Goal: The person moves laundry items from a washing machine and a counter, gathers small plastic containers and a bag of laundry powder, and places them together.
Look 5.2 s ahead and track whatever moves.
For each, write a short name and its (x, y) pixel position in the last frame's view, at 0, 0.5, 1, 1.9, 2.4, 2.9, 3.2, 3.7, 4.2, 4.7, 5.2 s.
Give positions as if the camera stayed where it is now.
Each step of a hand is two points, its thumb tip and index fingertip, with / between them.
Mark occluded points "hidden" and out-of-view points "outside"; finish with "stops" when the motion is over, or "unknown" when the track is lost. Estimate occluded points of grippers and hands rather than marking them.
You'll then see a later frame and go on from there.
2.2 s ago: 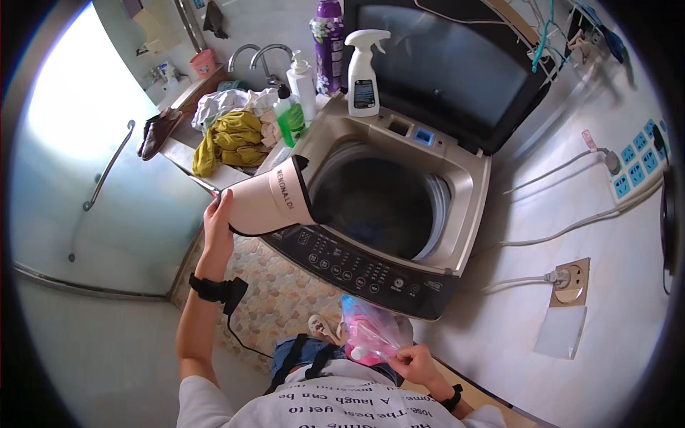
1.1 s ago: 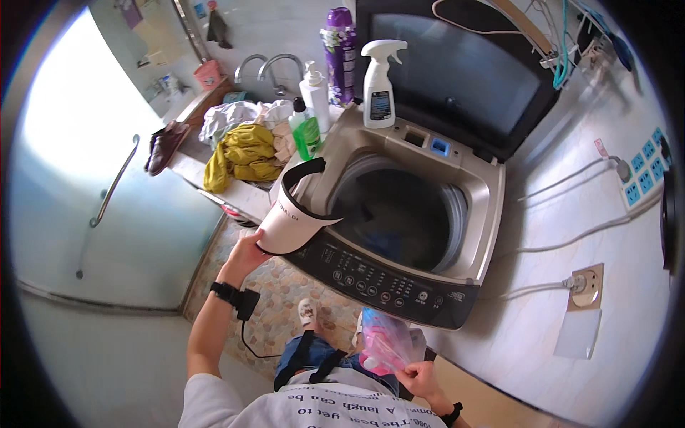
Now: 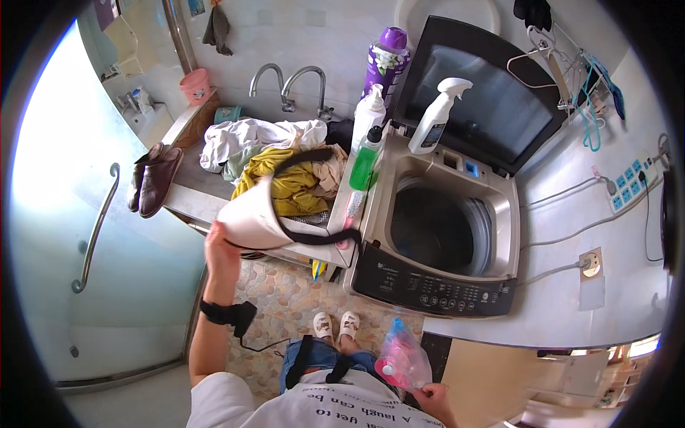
pale pink sun visor with black trim: (260, 216) (226, 182) (212, 191) (210, 186) stops
clear plastic bag of pink and blue detergent pouches: (404, 358) (408, 350) (386, 346) (197, 237) (232, 166) (244, 155) (247, 158) (239, 160) (265, 149) (238, 160) (272, 186)
pair of brown slippers: (154, 179) (154, 179) (154, 179) (154, 179) (154, 179) (158, 185) (158, 189) (152, 199) (154, 206) (159, 237) (179, 312)
left hand: (217, 220)/(228, 215) (201, 206)/(208, 204) (175, 203)/(186, 207) (165, 207)/(170, 184) (170, 156)/(174, 149) (150, 176)/(148, 178) (147, 179)/(147, 183) (138, 192)/(138, 192) (141, 206)/(140, 204) (146, 245)/(144, 240) (173, 320)/(171, 318)
right hand: (414, 392)/(423, 399) (417, 382)/(432, 387) (397, 381)/(414, 387) (214, 158)/(228, 222) (279, 90)/(313, 103) (295, 76)/(327, 92) (304, 77)/(329, 91) (280, 93)/(313, 80) (303, 39)/(331, 32) (250, 82)/(282, 76) (286, 113)/(298, 96)

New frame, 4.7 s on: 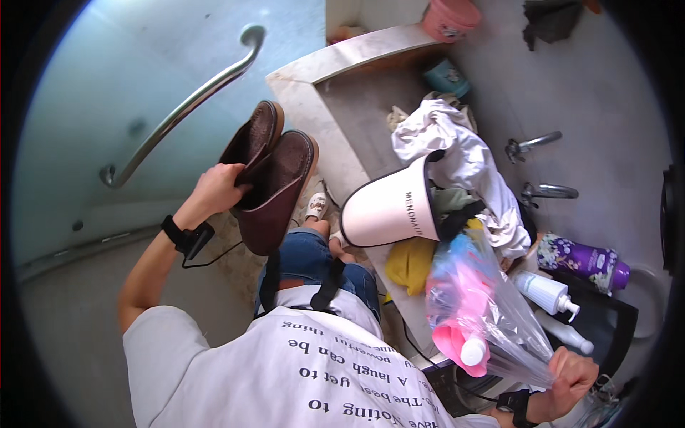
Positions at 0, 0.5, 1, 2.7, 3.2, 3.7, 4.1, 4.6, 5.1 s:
clear plastic bag of pink and blue detergent pouches: (476, 305) (459, 304) (519, 298) (504, 323) (508, 303) (499, 302) (493, 309) (492, 318) (488, 324)
pair of brown slippers: (270, 180) (230, 227) (231, 262) hidden hidden hidden hidden hidden hidden
small teal bucket: (446, 78) (446, 78) (446, 78) (446, 78) (449, 81) (445, 72) (414, 38) (400, 17) (403, 20)
left hand: (246, 186)/(244, 171) (220, 235)/(217, 228) (226, 263)/(228, 262) (446, 62)/(448, 57) (443, 95)/(452, 99) (428, 70)/(436, 69) (386, 43)/(389, 37) (376, 17)/(383, 9) (385, 29)/(392, 18)
right hand: (559, 385)/(565, 380) (540, 337)/(556, 347) (569, 360)/(568, 366) (534, 368)/(532, 395) (526, 367)/(525, 399) (518, 372)/(515, 402) (514, 375)/(512, 403) (499, 383)/(505, 403) (496, 389)/(501, 406)

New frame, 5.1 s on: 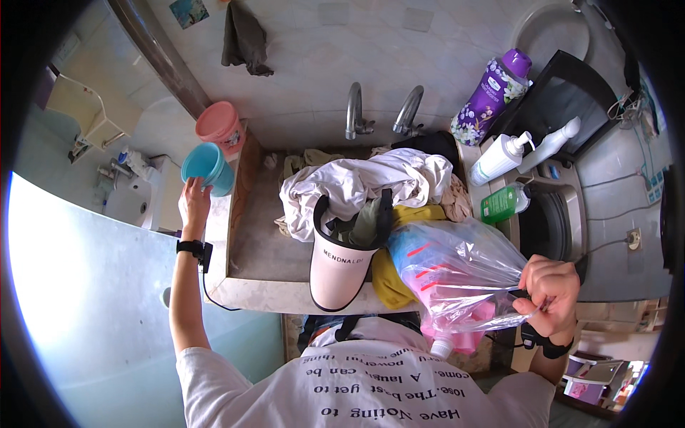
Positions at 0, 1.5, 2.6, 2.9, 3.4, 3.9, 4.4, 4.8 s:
pale pink sun visor with black trim: (342, 265) (218, 287) stops
clear plastic bag of pink and blue detergent pouches: (457, 281) (450, 282) (335, 295) (301, 296) (310, 281) (312, 270) (306, 273) (307, 273)
white garment: (362, 184) (362, 184) (362, 184) (362, 184) (362, 184) (358, 195) (369, 245) (375, 217)
black garment: (432, 144) (432, 144) (432, 144) (432, 144) (432, 144) (420, 146) (424, 199) (408, 167)
left hand: (208, 190)/(202, 179) (199, 285)/(197, 275) (300, 317)/(250, 281) (259, 319)/(251, 314) (262, 327)/(255, 330) (282, 297)/(271, 300) (287, 285)/(275, 288) (287, 299)/(274, 302)
right hand: (520, 303)/(543, 304) (529, 304)/(535, 301) (267, 317)/(290, 309) (302, 289)/(281, 261) (395, 167)/(403, 143) (411, 190)/(403, 186) (438, 279)/(421, 274) (439, 205)/(422, 198)

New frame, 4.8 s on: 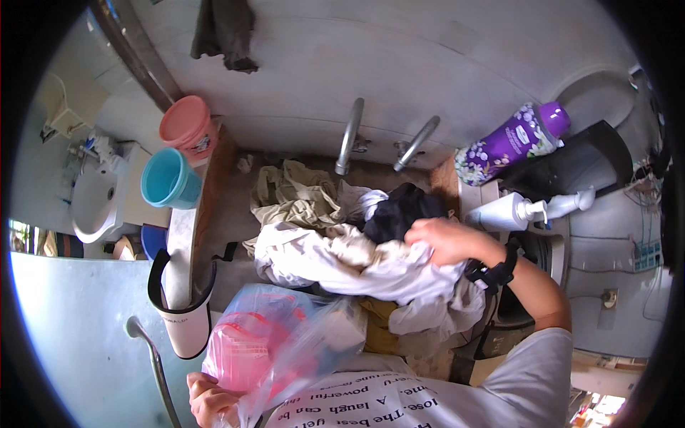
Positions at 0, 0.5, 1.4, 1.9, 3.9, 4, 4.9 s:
clear plastic bag of pink and blue detergent pouches: (278, 345) (272, 343) (272, 350) (250, 347) (267, 298) (266, 297) (259, 302)
white garment: (359, 270) (356, 251) (304, 244) stops
black garment: (405, 212) (414, 185) stops
crumpled white tissue: (245, 164) (245, 164) (245, 164) hidden (265, 139) (268, 139) (274, 146)
left hand: (258, 377)/(243, 372) (252, 388)/(238, 382) (258, 405)/(244, 397) (252, 408)/(242, 396) (241, 376)/(239, 364) (241, 376)/(240, 364) (241, 370)/(241, 360)
right hand: (430, 260)/(414, 250) (430, 238)/(424, 231) (366, 223)/(358, 203) (242, 167)/(240, 169) (260, 135)/(252, 134) (261, 134)/(256, 132) (274, 153)/(280, 147)

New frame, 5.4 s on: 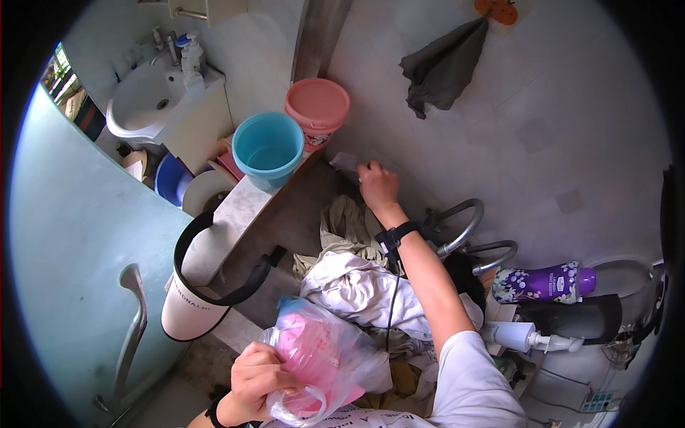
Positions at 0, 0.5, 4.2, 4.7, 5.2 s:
clear plastic bag of pink and blue detergent pouches: (323, 353) (314, 361) hidden hidden (351, 333)
small clear plastic cup: (344, 163) (357, 135) (317, 101) stops
crumpled white tissue: (368, 171) (382, 156) (352, 204) (349, 202) (366, 211)
right hand: (365, 174)/(364, 173) (365, 162)/(373, 156) (359, 208)/(356, 206) (354, 207)/(349, 203) (350, 202)/(351, 203)

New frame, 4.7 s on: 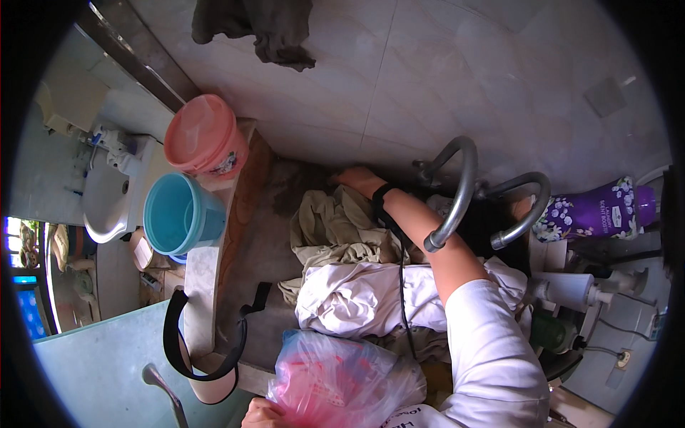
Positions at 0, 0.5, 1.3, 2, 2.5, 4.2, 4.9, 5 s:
clear plastic bag of pink and blue detergent pouches: hidden (339, 377) (341, 402) (341, 402) (340, 406) stops
crumpled white tissue: (334, 179) (353, 184) (392, 197) (485, 214) (476, 202) (450, 221) stops
right hand: (337, 185)/(330, 182) (333, 180)/(336, 179) (392, 198)/(395, 192) (488, 213)/(493, 200) (478, 201)/(487, 182) (460, 219)/(456, 215) (454, 225)/(452, 218) (455, 223)/(452, 217)

